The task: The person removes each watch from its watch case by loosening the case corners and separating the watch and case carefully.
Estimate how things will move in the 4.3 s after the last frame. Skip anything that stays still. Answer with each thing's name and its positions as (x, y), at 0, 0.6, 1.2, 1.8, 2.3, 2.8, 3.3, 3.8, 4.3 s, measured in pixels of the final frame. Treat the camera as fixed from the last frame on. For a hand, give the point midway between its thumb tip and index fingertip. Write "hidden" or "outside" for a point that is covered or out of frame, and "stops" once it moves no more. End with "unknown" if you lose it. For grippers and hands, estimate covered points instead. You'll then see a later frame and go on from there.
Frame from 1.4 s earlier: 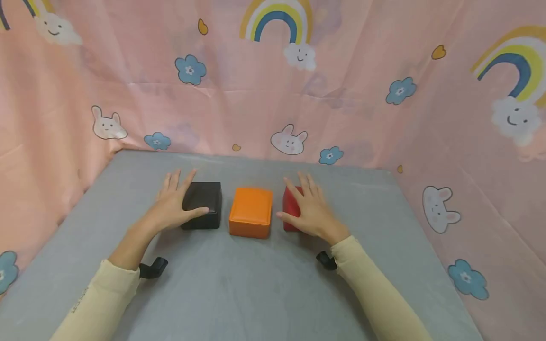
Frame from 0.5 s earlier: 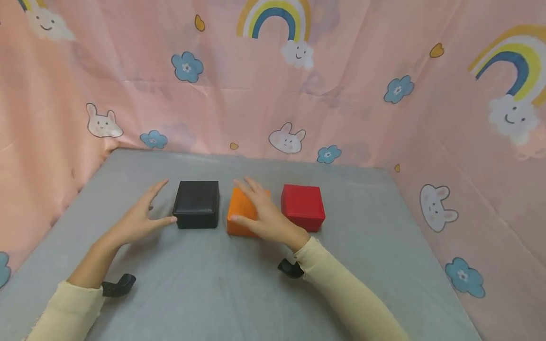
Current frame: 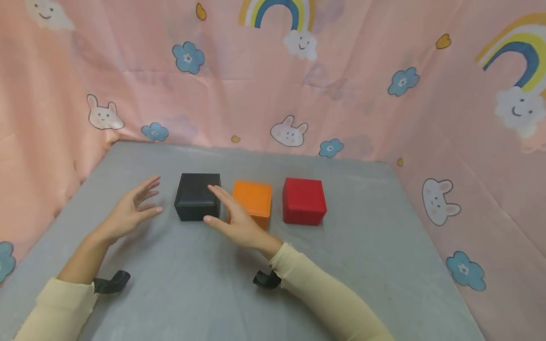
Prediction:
left hand: (173, 191) (187, 195) (192, 196) (191, 197) (191, 195) (192, 195) (192, 191) (194, 188) (191, 175)

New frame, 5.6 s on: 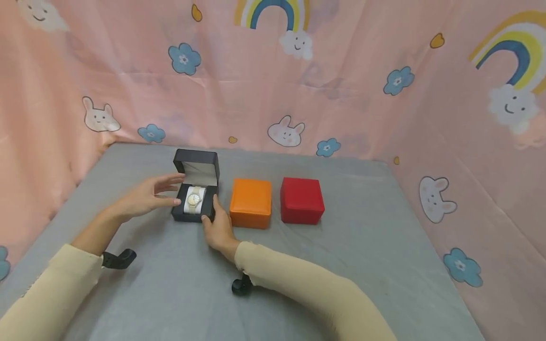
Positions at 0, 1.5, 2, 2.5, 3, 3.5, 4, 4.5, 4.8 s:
cream-strap wristwatch: (194, 200) (194, 200) (194, 196) (194, 197) (194, 196) (194, 194) (191, 191) (187, 197) (182, 202)
white watch cushion: (195, 200) (195, 200) (194, 198) (194, 198) (194, 197) (194, 195) (191, 193) (186, 199) (183, 204)
left hand: (192, 186) (201, 195) (202, 196) (202, 197) (201, 194) (201, 192) (198, 190) (193, 196) (188, 201)

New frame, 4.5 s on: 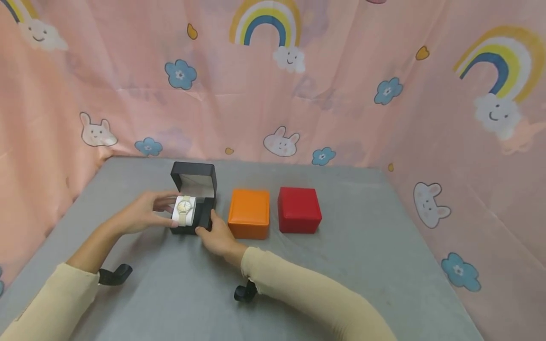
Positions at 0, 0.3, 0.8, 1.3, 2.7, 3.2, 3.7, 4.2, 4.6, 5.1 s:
cream-strap wristwatch: (183, 208) (179, 213) (177, 219) (178, 222) (183, 228) (185, 227) (187, 226) (187, 225) (190, 224) (194, 222)
white watch cushion: (183, 210) (180, 215) (178, 221) (179, 224) (183, 229) (185, 229) (186, 228) (186, 228) (186, 226) (187, 224)
left hand: (189, 207) (185, 212) (184, 218) (185, 220) (188, 224) (192, 226) (193, 227) (194, 226) (196, 225) (198, 221)
right hand: (215, 216) (215, 215) (210, 209) (195, 213) (189, 228) (192, 227) (191, 227) (191, 226) (194, 227) (200, 222)

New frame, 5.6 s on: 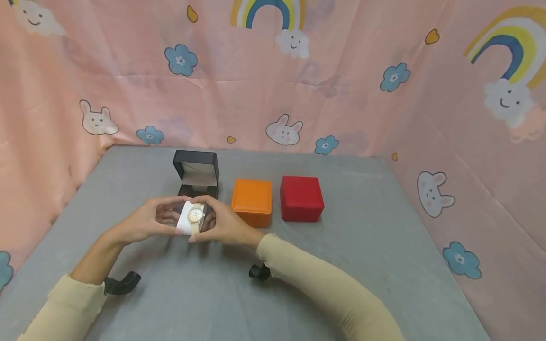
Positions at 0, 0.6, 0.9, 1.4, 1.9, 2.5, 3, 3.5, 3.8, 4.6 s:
cream-strap wristwatch: (195, 218) (197, 214) (200, 211) (202, 214) (202, 213) (204, 212) (205, 213) (208, 209) (206, 216) (205, 231)
left hand: (196, 215) (197, 213) (199, 211) (200, 212) (199, 212) (199, 213) (199, 212) (197, 210) (191, 206) (191, 204)
right hand: (199, 220) (202, 217) (203, 214) (204, 215) (204, 216) (209, 207) (211, 204) (216, 202) (212, 210) (211, 230)

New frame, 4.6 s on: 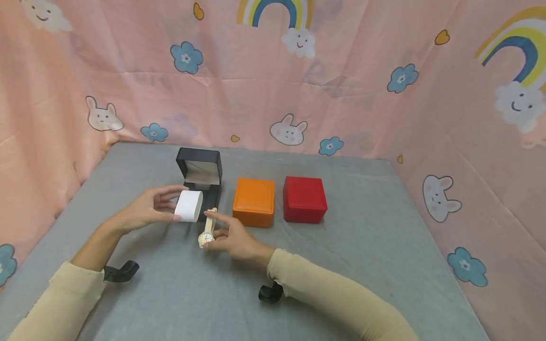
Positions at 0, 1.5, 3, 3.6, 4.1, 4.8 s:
cream-strap wristwatch: (207, 230) (209, 243) stops
white watch cushion: (189, 206) (192, 200) (195, 196) stops
left hand: (194, 203) (196, 196) (203, 193) stops
right hand: (213, 229) (213, 241) (218, 235) (219, 236) (219, 235) (220, 231)

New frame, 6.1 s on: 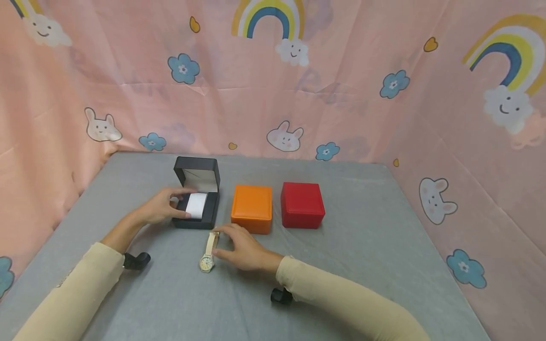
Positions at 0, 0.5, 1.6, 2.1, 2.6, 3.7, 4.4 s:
left hand: (204, 203) (204, 203) (205, 190) (227, 189) (246, 196) (253, 204) (253, 205)
right hand: (221, 240) (226, 240) (261, 204) (274, 201) (277, 209) (268, 209) (266, 211)

